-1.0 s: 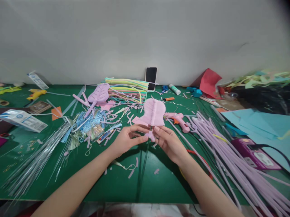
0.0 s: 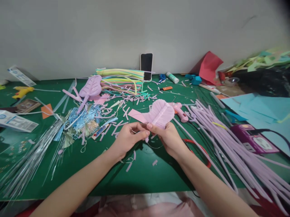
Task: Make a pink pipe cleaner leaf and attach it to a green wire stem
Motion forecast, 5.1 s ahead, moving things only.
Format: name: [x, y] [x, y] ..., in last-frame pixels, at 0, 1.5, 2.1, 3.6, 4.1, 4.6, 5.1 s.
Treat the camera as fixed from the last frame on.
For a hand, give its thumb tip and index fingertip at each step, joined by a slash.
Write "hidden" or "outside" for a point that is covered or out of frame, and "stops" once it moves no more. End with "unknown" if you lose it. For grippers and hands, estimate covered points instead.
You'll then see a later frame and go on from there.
pink pipe cleaner leaf on green wire stem: [159, 115] [158, 113] [159, 112] [139, 109] [139, 109] [135, 112] [129, 108]
left hand: [151, 131]/[144, 136] [152, 128]/[146, 136] [153, 129]/[146, 136] [127, 112]/[128, 114] [126, 112]/[128, 112] [135, 120]/[130, 125] [132, 117]/[130, 117]
right hand: [146, 125]/[146, 122] [147, 124]/[149, 130] [148, 124]/[150, 128] [144, 138]/[141, 129] [142, 141]/[139, 129] [142, 141]/[139, 134] [139, 146]/[136, 135]

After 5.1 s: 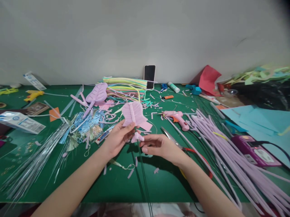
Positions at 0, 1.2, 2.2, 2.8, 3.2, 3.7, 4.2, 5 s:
pink pipe cleaner leaf on green wire stem: [133, 115] [123, 111] [124, 110] [128, 112] [129, 113] [129, 113] [128, 112] [132, 115]
left hand: [136, 123]/[134, 124] [127, 116]/[130, 118] [132, 120]/[134, 116] [136, 122]/[139, 123] [138, 122]/[141, 124] [137, 122]/[137, 121] [137, 122]/[135, 122] [140, 125]/[137, 123]
right hand: [142, 152]/[139, 141] [139, 137]/[138, 135] [146, 128]/[143, 126] [148, 136]/[148, 130] [142, 137]/[142, 135] [143, 136]/[145, 141] [146, 136]/[145, 140] [148, 136]/[145, 136]

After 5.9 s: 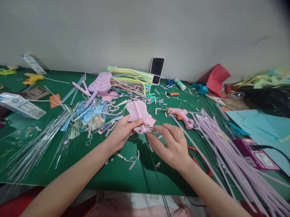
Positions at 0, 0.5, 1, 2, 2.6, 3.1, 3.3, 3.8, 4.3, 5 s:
pink pipe cleaner leaf on green wire stem: [138, 112] [139, 111] [137, 109] [135, 107] [138, 110] [137, 109] [137, 108] [138, 110] [139, 110] [150, 110]
left hand: [146, 119]/[145, 121] [147, 120]/[145, 119] [144, 117]/[143, 119] [146, 117]/[141, 116] [144, 117]/[142, 117] [144, 116]/[144, 116] [145, 117]/[144, 117] [146, 117]/[144, 116] [147, 119]/[143, 118] [146, 126]/[145, 128]
right hand: [151, 135]/[148, 135] [153, 130]/[150, 130] [153, 130]/[151, 131] [148, 128]/[151, 138] [145, 134]/[145, 130] [145, 131]/[148, 133] [146, 132]/[152, 135] [146, 141]/[147, 136] [154, 129]/[149, 132] [152, 127]/[150, 126]

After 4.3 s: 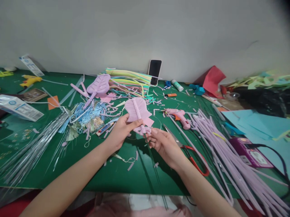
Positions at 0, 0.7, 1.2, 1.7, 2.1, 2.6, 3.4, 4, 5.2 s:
pink pipe cleaner leaf on green wire stem: [137, 111] [148, 111] [150, 112] [150, 109] [147, 112] [142, 111] [141, 111] [146, 112] [146, 112]
left hand: [145, 120]/[142, 119] [144, 127]/[143, 129] [143, 126]/[142, 130] [143, 125]/[143, 123] [143, 127]/[143, 129] [140, 124]/[139, 130] [141, 126]/[139, 130] [142, 129]/[142, 131] [142, 128]/[139, 129]

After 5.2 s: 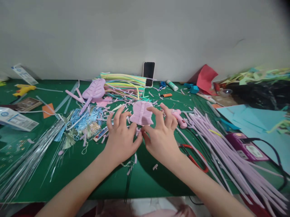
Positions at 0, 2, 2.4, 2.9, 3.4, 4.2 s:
pink pipe cleaner leaf on green wire stem: [142, 114] [147, 112] [154, 113] [156, 113] [147, 109] [148, 110]
left hand: [139, 131]/[136, 132] [143, 133]/[142, 142] [142, 131]/[143, 139] [142, 131]/[143, 134] [140, 130]/[140, 131] [140, 132]/[140, 133]
right hand: [147, 131]/[144, 133] [146, 131]/[145, 137] [157, 128]/[154, 130] [155, 132]/[154, 135] [155, 132]/[152, 130] [150, 131]/[147, 129]

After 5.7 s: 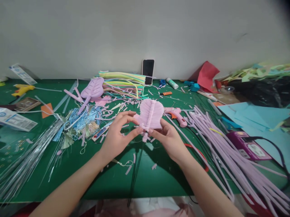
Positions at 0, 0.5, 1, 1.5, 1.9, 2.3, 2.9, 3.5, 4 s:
pink pipe cleaner leaf on green wire stem: [150, 115] [146, 117] [146, 118] [147, 118] [145, 116] [144, 114] [144, 113] [145, 114] [147, 119]
left hand: [141, 129]/[138, 126] [143, 130]/[141, 129] [145, 133]/[145, 128] [143, 132]/[140, 132] [142, 130]/[136, 132] [140, 128]/[132, 130] [138, 125]/[129, 129] [138, 123]/[132, 127] [144, 126]/[143, 129]
right hand: [147, 129]/[147, 119] [150, 128]/[151, 119] [148, 131]/[148, 131] [153, 132]/[153, 132] [154, 131]/[154, 131] [156, 128]/[156, 129] [159, 127]/[160, 128] [158, 127]/[159, 129] [145, 134]/[139, 136]

